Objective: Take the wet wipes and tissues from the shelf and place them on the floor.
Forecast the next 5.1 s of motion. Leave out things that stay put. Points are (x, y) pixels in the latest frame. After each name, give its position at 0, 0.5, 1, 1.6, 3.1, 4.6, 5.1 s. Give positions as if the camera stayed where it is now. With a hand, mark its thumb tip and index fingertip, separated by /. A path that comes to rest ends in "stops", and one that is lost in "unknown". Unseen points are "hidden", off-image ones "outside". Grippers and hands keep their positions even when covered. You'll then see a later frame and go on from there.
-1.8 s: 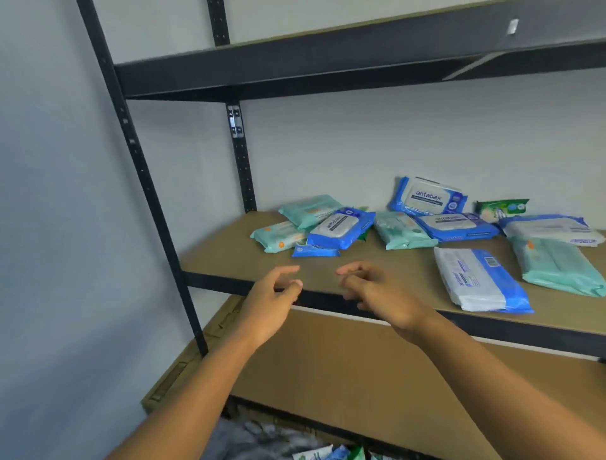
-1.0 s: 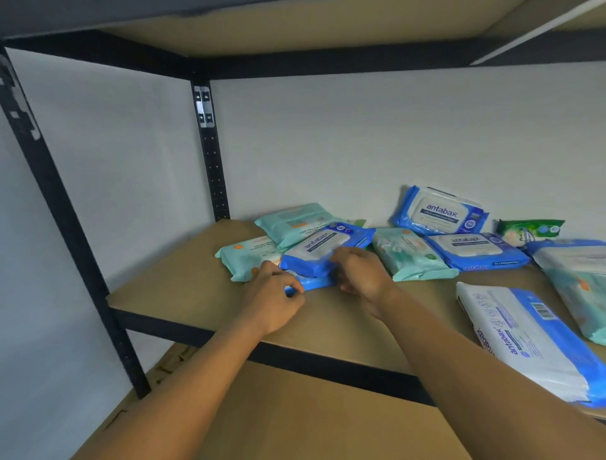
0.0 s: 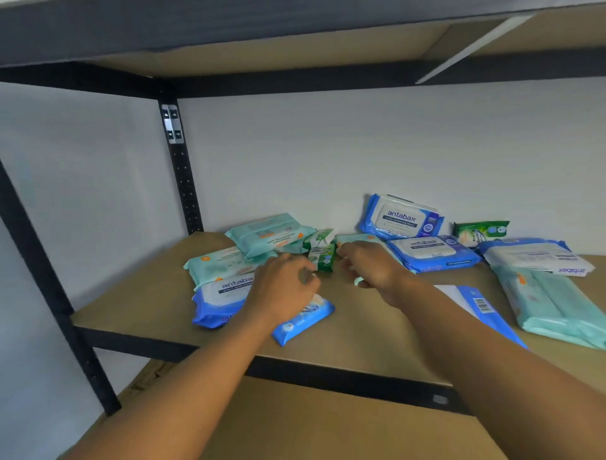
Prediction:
small blue wipes packet: (303, 320) (303, 320) (303, 320) (303, 320) (396, 290) (437, 270) (472, 269)
small green and white wipes packet: (322, 257) (322, 259) (331, 273) (339, 278) (424, 254) (450, 241) (486, 225)
small green and white wipes packet: (320, 238) (320, 238) (321, 243) (375, 259) (505, 250) (472, 235) (564, 232)
small green wipes packet: (480, 231) (480, 231) (480, 231) (480, 231) (480, 231) hidden (559, 217)
left hand: (313, 275)/(315, 266) (308, 260)/(324, 249) (331, 273)/(323, 274) (342, 285)/(345, 270) (419, 258)/(420, 238) (444, 245)/(444, 232) (465, 231)/(461, 212)
right hand: (340, 250)/(338, 260) (337, 239)/(320, 233) (317, 245)/(329, 254) (384, 262)/(372, 253) (518, 274)/(485, 263) (487, 249)/(486, 245) (551, 243)/(529, 231)

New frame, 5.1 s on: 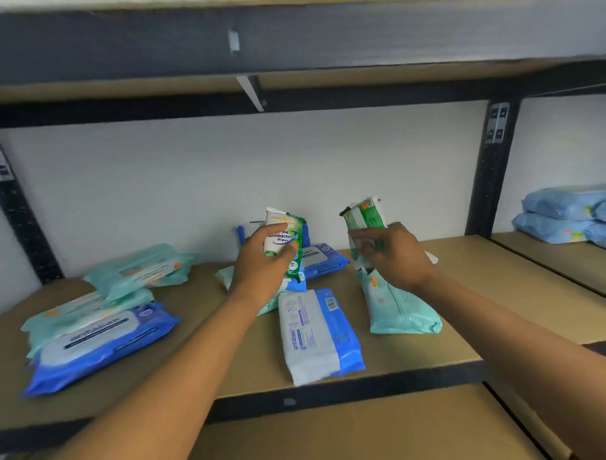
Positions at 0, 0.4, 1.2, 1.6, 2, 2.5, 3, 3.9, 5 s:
small blue wipes packet: (296, 277) outside outside outside hidden hidden hidden hidden hidden
small green and white wipes packet: (283, 242) outside outside outside outside hidden hidden hidden hidden
small green and white wipes packet: (356, 235) outside outside outside outside hidden hidden hidden hidden
small green wipes packet: (370, 220) (360, 450) outside hidden hidden hidden hidden hidden hidden
large white and blue Antabax wipes pack: (319, 334) (319, 334) (319, 334) (319, 334) (319, 334) (319, 334) (324, 332) (328, 347) outside
large teal wipes pack: (398, 305) (398, 305) (398, 305) (398, 305) (398, 305) (398, 305) (398, 305) (402, 335) outside
left hand: (295, 244)/(289, 228) (261, 418)/(266, 390) outside outside outside (287, 331)/(289, 317) (315, 327)/(309, 305) (323, 333)/(316, 311) outside
right hand: (363, 243)/(350, 234) (361, 440)/(329, 423) outside outside outside (351, 317)/(339, 316) (341, 323)/(332, 326) (389, 335)/(406, 297) outside

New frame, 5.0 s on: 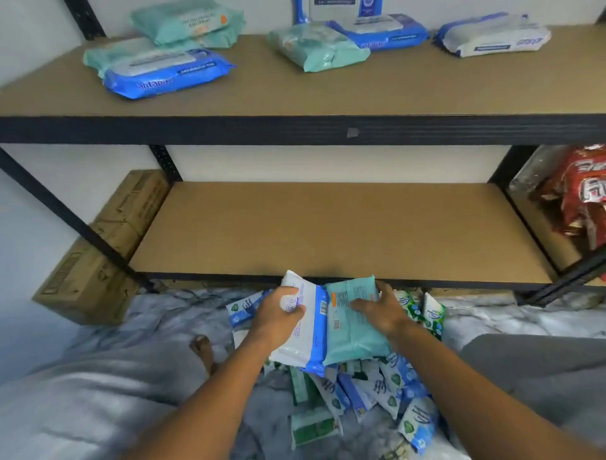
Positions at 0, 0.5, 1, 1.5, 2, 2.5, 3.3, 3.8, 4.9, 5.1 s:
large blue Antabax wipes pack: (167, 72) (167, 72) (167, 72) (167, 72) (193, 64) (214, 83) (280, 275) (297, 318) (281, 296) (281, 296)
large white and blue Antabax wipes pack: (303, 322) (242, 330) stops
large teal wipes pack: (353, 320) (337, 303) (348, 301) stops
large teal wipes pack: (317, 46) (317, 46) (317, 46) (317, 46) (317, 33) (331, 66) (368, 259) (354, 312) (306, 298) (306, 298)
left hand: (303, 303)/(298, 290) (298, 291)/(296, 286) (301, 131)/(305, 122) (186, 35)/(186, 30) (185, 40)/(192, 51) (229, 54)/(189, 62) (282, 243)/(252, 242) (294, 292)/(273, 296) (436, 11)/(422, 18) (416, 7)/(403, 14)
right hand: (348, 302)/(370, 285) (336, 279)/(341, 285) (343, 133)/(333, 141) (273, 17)/(276, 31) (286, 26)/(305, 33) (307, 44)/(341, 24) (359, 246)/(390, 212) (348, 291)/(370, 285) (525, 6)/(515, 25) outside/(511, 11)

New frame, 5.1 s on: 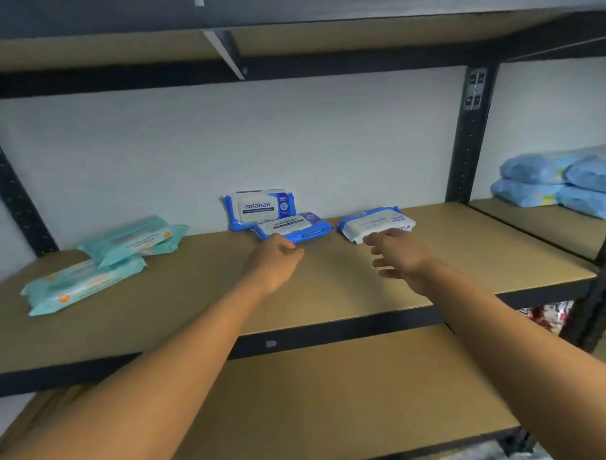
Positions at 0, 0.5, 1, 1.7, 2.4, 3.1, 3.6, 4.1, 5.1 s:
large blue Antabax wipes pack: (292, 228) (300, 226) (301, 240) (293, 326) outside outside stops
large white and blue Antabax wipes pack: (376, 224) (376, 223) (369, 239) (400, 305) outside hidden hidden hidden hidden
large teal wipes pack: (83, 283) (83, 283) (83, 283) (83, 283) (83, 283) (83, 283) (83, 283) (103, 274) (128, 309)
large teal wipes pack: (128, 240) (128, 240) (128, 240) (128, 240) (128, 240) (128, 240) (128, 240) (121, 242) (164, 265)
left hand: (302, 247)/(296, 248) (306, 233)/(294, 219) (308, 233)/(283, 227) (305, 297)/(269, 290) outside (280, 408)/(274, 390) (89, 293)/(83, 289) (98, 280)/(80, 264) (114, 313)/(121, 297)
right hand: (365, 238)/(367, 240) (355, 230)/(366, 223) (362, 233)/(391, 228) (393, 298)/(412, 270) outside (291, 401)/(295, 380) (163, 270)/(169, 272) (129, 234)/(140, 239) (188, 254)/(187, 240)

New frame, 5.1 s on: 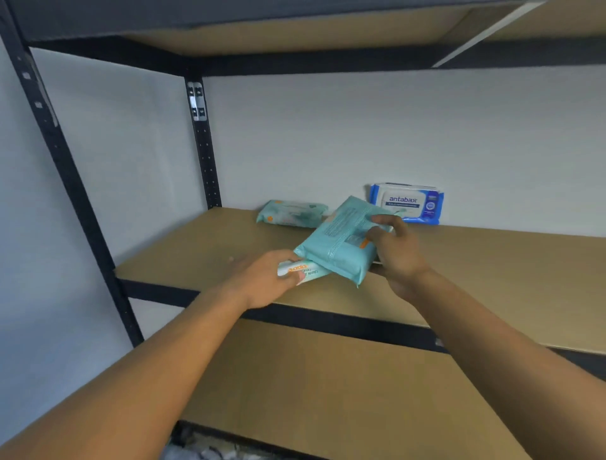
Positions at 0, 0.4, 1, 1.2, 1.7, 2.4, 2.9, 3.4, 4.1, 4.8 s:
large teal wipes pack: (298, 270) (327, 330) outside outside outside stops
large teal wipes pack: (345, 239) (472, 360) outside outside outside stops
large teal wipes pack: (293, 213) (293, 213) (293, 213) (293, 213) (293, 213) (293, 213) (295, 214) (299, 223) (340, 292) outside
large blue Antabax wipes pack: (407, 203) (407, 203) (407, 203) (407, 203) (407, 203) (407, 203) (404, 203) (400, 217) (447, 290) outside
left hand: (303, 271)/(303, 258) (324, 313)/(332, 326) outside outside outside (335, 233)/(329, 228) (316, 230)/(303, 211) (315, 227)/(309, 222) (384, 347)/(370, 283) outside/(390, 433)
right hand: (370, 233)/(369, 220) (511, 350)/(487, 328) outside outside outside (417, 227)/(414, 219) (398, 215)/(402, 190) (410, 223)/(411, 209) (446, 304)/(457, 279) outside/(521, 459)

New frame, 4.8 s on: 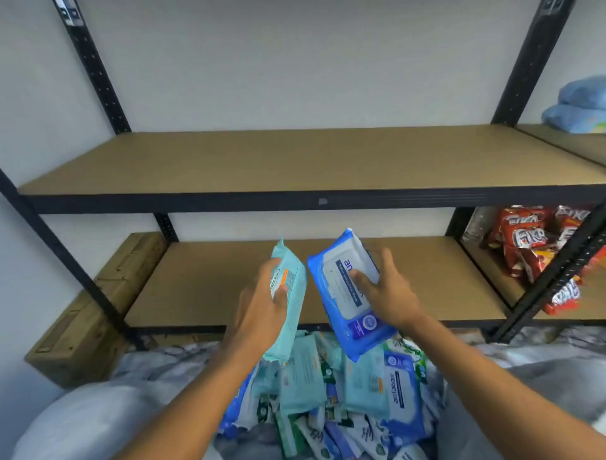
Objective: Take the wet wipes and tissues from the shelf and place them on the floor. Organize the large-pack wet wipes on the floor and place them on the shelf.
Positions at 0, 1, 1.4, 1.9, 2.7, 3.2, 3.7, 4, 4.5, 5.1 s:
large teal wipes pack: (302, 375) (302, 375) (302, 375) (302, 375) (302, 375) (291, 345) (296, 344) (308, 338) (313, 354) (313, 375)
large teal wipes pack: (286, 299) (321, 388) (317, 386) (317, 386) (318, 387) (317, 391) (328, 387) (341, 377) (358, 384) (376, 343)
large blue Antabax wipes pack: (350, 292) (358, 376) (346, 352) stops
left hand: (282, 283)/(280, 257) (311, 358)/(307, 342) (297, 379)/(291, 369) (285, 379)/(277, 372) (290, 374)/(280, 365) (291, 377)/(290, 368) (298, 377)/(299, 359) (300, 358)/(296, 329) (324, 389)/(315, 361) (354, 320)/(350, 307)
right hand: (354, 268)/(363, 254) (363, 351)/(366, 348) (323, 360)/(323, 360) (322, 367)/(321, 362) (328, 377)/(333, 357) (327, 382)/(331, 360) (338, 375)/(337, 355) (359, 367)/(353, 349) (361, 369)/(369, 355) (373, 327)/(375, 310)

